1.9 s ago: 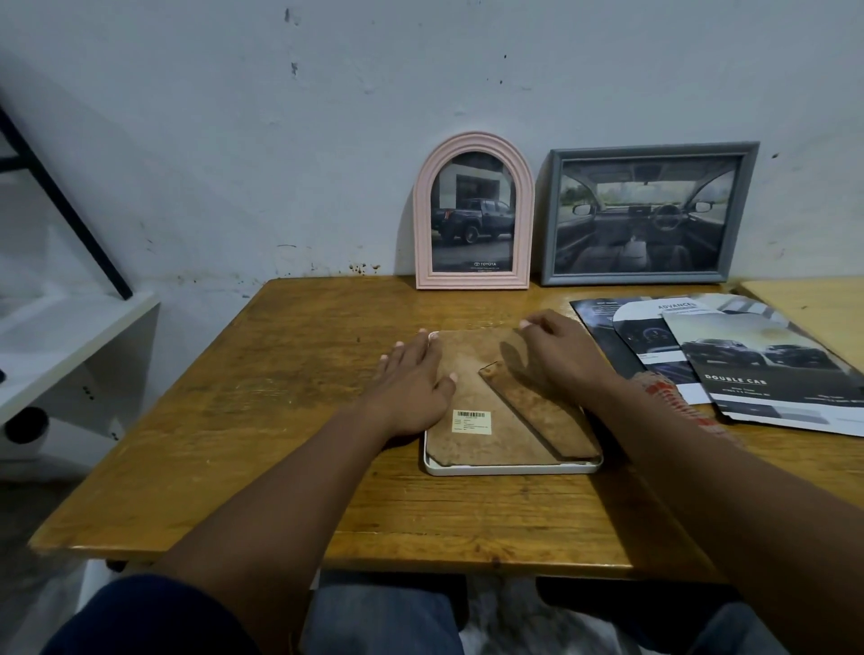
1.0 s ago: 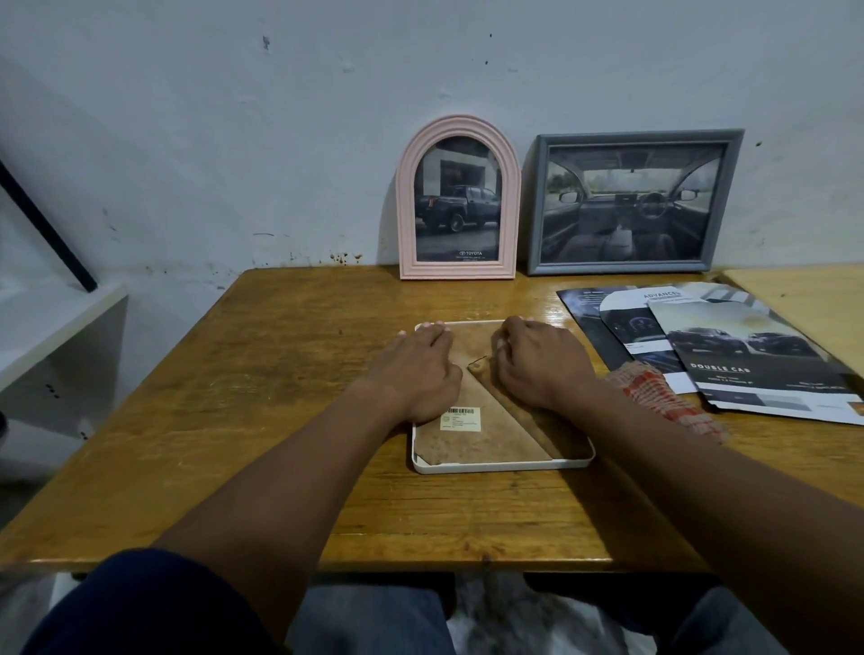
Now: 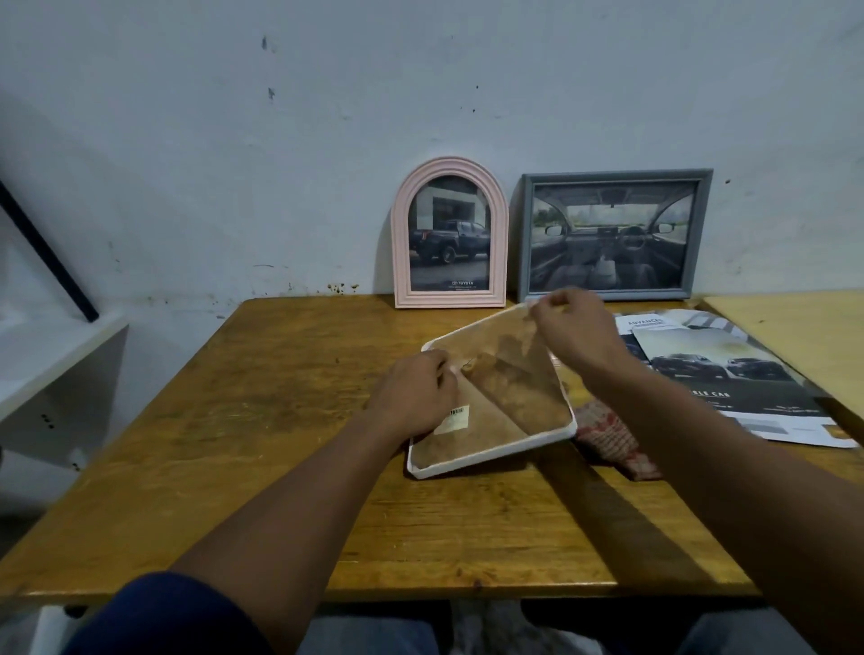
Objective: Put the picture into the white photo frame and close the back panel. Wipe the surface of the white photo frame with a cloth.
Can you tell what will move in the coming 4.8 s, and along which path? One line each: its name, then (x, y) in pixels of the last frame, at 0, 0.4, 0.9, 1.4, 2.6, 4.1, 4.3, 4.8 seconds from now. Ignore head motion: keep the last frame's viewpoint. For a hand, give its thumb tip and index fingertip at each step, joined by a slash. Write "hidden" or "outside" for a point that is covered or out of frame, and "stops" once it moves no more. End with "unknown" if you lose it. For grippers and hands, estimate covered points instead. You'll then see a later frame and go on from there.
white photo frame: (491, 390) (458, 358) (439, 403) (459, 407) stops
red checkered cloth: (614, 438) (614, 438) (614, 438) (614, 438) (522, 360) (471, 353) (457, 362) (442, 379)
left hand: (453, 364)/(449, 362) (398, 232)/(418, 266) (406, 339)/(408, 347) (426, 376)/(396, 350) (397, 365)/(386, 336) (406, 380)/(405, 347) stops
right hand: (533, 299)/(534, 304) (459, 239)/(455, 226) (480, 362)/(491, 345) (485, 370)/(493, 354) (510, 304)/(497, 308) (452, 382)/(468, 362) (423, 392)/(451, 360) (461, 398)/(441, 372)

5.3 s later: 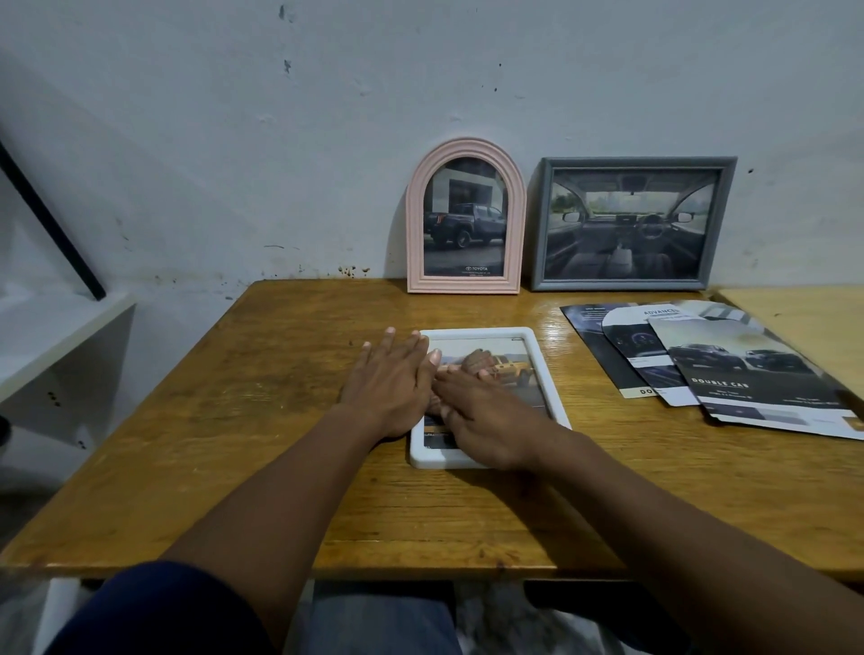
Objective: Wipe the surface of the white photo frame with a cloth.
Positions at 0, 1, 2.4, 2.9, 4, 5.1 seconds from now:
red checkered cloth: (466, 371) (491, 423) (548, 418) (481, 439) (458, 337) (542, 339)
left hand: (433, 355)/(424, 332) (431, 352)/(422, 333) (474, 356)/(437, 331) (468, 319)/(447, 330) (463, 331)/(437, 306) (447, 349)/(421, 321)
right hand: (441, 406)/(428, 370) (506, 451)/(477, 431) (539, 455)/(518, 415) (516, 373)/(491, 351) (512, 377)/(512, 358) (556, 339)/(545, 332)

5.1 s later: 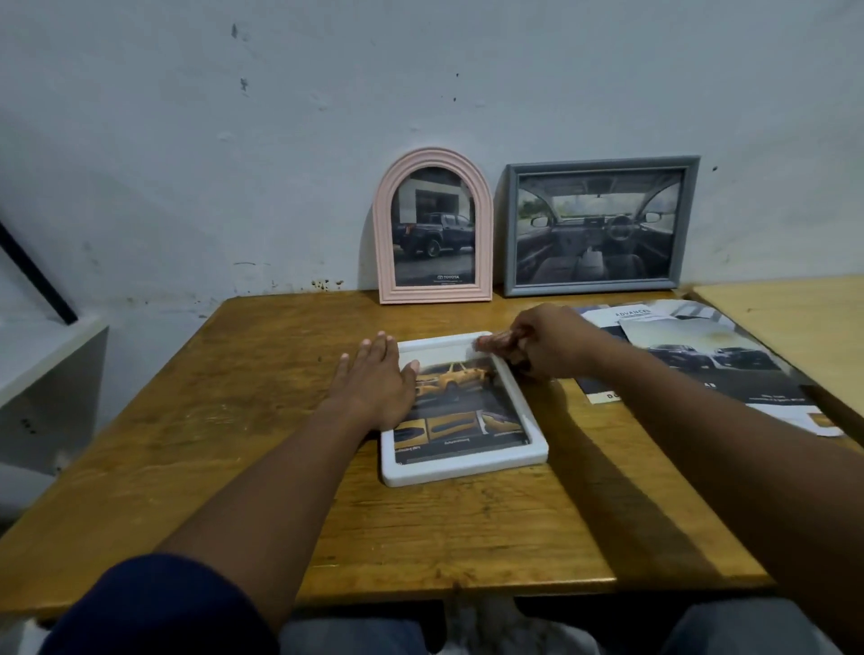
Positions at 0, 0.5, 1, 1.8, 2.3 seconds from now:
white photo frame: (456, 405) (450, 405) (411, 387) (262, 223) (287, 226)
red checkered cloth: (508, 347) (588, 446) (588, 446) hidden hidden
left hand: (414, 362)/(390, 333) (408, 358)/(374, 343) (383, 373)/(374, 372) (272, 276)/(222, 237) (282, 276)/(244, 233)
right hand: (521, 347)/(511, 340) (536, 393)/(528, 375) (444, 354)/(457, 337) (329, 289)/(333, 233) (331, 292)/(340, 244)

